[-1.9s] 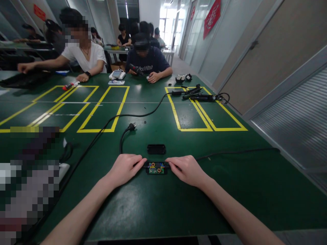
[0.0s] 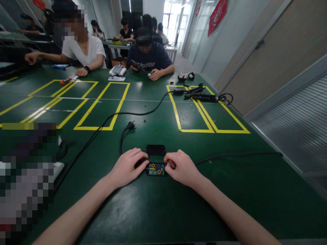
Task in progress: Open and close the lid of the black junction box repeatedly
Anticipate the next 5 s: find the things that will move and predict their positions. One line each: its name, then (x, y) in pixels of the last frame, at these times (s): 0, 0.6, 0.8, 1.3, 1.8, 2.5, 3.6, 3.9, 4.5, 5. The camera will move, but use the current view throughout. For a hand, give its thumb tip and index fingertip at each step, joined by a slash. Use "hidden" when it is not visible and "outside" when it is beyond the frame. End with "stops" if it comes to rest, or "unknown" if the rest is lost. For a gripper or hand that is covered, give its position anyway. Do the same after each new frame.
black junction box lid: (156, 150) (154, 152) (155, 154) (155, 156) (158, 157) (155, 157) (155, 167) (156, 169) (157, 172) (159, 172)
circuit board with black power cord: (156, 169) (156, 168) (156, 168) (156, 168) (156, 168) (156, 168) (155, 169) (156, 171) (158, 175) (159, 175)
left hand: (147, 161)/(147, 161) (150, 175)/(152, 157) (150, 173)/(152, 161) (148, 174)/(151, 162) (148, 172)/(149, 148) (148, 172)/(152, 149) (152, 170)/(153, 162) (153, 173)/(156, 164) (153, 176)/(155, 171) (152, 175)/(155, 173)
right hand: (167, 164)/(166, 167) (166, 160)/(158, 156) (164, 159)/(160, 161) (166, 160)/(158, 152) (165, 159)/(161, 152) (164, 160)/(161, 154) (161, 174)/(158, 166) (161, 174)/(157, 168) (163, 175)/(160, 171) (161, 175)/(162, 171)

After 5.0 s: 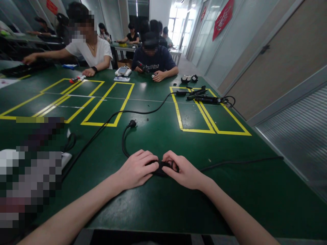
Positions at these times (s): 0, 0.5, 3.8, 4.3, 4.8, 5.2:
black junction box lid: (160, 167) (160, 164) (233, 130) hidden hidden hidden
black junction box base: (160, 173) (160, 170) (226, 137) (227, 135) (203, 136) (154, 185)
circuit board with black power cord: (160, 169) (160, 167) (228, 134) (232, 130) (210, 135) (154, 173)
left hand: (154, 170)/(157, 169) (158, 170)/(156, 162) (153, 166)/(155, 162) (153, 166)/(155, 162) (153, 166)/(155, 162) (155, 176)/(155, 165)
right hand: (162, 171)/(163, 167) (162, 172)/(159, 162) (237, 134)/(239, 133) (229, 131)/(242, 122) (205, 137)/(205, 133) (156, 178)/(149, 170)

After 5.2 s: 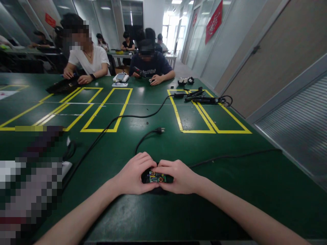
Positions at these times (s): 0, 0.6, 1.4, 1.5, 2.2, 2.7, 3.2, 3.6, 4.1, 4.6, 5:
black junction box base: (157, 190) (158, 184) (156, 184) (156, 184) (158, 180) (156, 175) (158, 176) (158, 176) (158, 177) (157, 176) (158, 171)
circuit board with black power cord: (157, 178) (160, 168) (158, 169) (159, 169) (157, 166) (156, 163) (157, 163) (158, 168) (158, 172) (157, 170) (157, 165)
left hand: (158, 181)/(157, 169) (159, 188)/(162, 159) (155, 175)/(156, 165) (156, 174)/(155, 166) (149, 164)/(153, 161) (149, 161)/(152, 160) (149, 161)/(152, 160) (148, 164)/(146, 169) (145, 172)/(144, 173) (144, 170)/(144, 171) (146, 166)/(147, 169)
right hand: (160, 183)/(152, 174) (160, 173)/(157, 164) (162, 181)/(156, 164) (162, 179)/(156, 166) (166, 173)/(158, 162) (164, 171)/(156, 164) (169, 163)/(171, 164) (169, 166)/(171, 167) (168, 170)/(171, 170) (168, 169)/(170, 169) (169, 164)/(168, 166)

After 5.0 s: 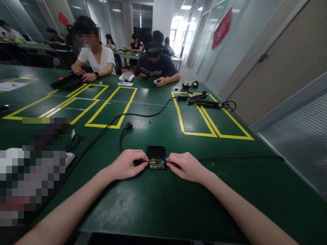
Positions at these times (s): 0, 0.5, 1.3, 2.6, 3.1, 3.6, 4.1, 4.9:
black junction box lid: (156, 150) (156, 150) (157, 151) (158, 158) (158, 160) (158, 162) (157, 160) (158, 169)
circuit board with black power cord: (157, 163) (157, 162) (157, 163) (157, 163) (158, 165) (158, 164) (158, 164) (158, 171)
left hand: (146, 163)/(146, 166) (145, 162)/(145, 167) (147, 153)/(150, 150) (142, 157)/(149, 155) (146, 164)/(150, 157) (149, 168)/(151, 159) (151, 168)/(155, 158) (153, 174)/(154, 169)
right hand: (168, 163)/(167, 165) (165, 168)/(168, 166) (168, 152)/(164, 152) (170, 157)/(166, 160) (169, 163)/(163, 158) (162, 169)/(162, 163) (163, 168)/(163, 162) (160, 174)/(161, 169)

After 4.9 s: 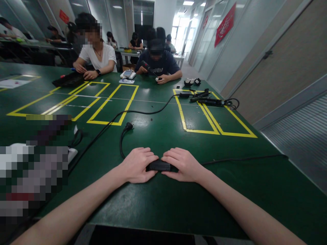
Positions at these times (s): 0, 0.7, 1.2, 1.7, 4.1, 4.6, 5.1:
black junction box lid: (160, 165) (162, 166) (164, 165) (175, 152) hidden hidden hidden
black junction box base: (160, 169) (162, 170) (164, 170) (174, 156) hidden hidden (209, 133)
circuit board with black power cord: (160, 167) (162, 168) (164, 167) (175, 154) hidden hidden (213, 132)
left hand: (155, 170)/(155, 165) (160, 170)/(163, 163) (159, 168)/(161, 160) (159, 161)/(165, 144) (159, 172)/(161, 162) stops
right hand: (162, 171)/(163, 166) (164, 170)/(161, 166) (164, 173)/(162, 164) (177, 159)/(177, 153) unknown

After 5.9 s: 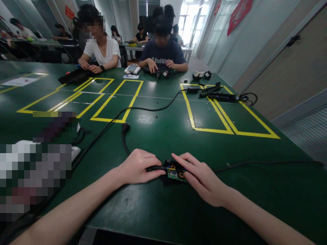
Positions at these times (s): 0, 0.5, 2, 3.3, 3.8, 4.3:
black junction box lid: (174, 164) (175, 155) (169, 148) stops
black junction box base: (173, 182) (173, 177) (173, 178) (171, 172) stops
circuit board with black power cord: (176, 174) (173, 163) (169, 161) (170, 158) (169, 156) (169, 155)
left hand: (166, 173)/(161, 169) (163, 163)/(159, 162) (158, 160)/(160, 152) (162, 165)/(163, 151) (158, 156)/(156, 154) (160, 157)/(156, 157)
right hand: (184, 174)/(170, 156) (184, 155)/(177, 153) (178, 168)/(176, 163) (177, 163)/(175, 152) (182, 155)/(194, 163) (183, 159)/(197, 166)

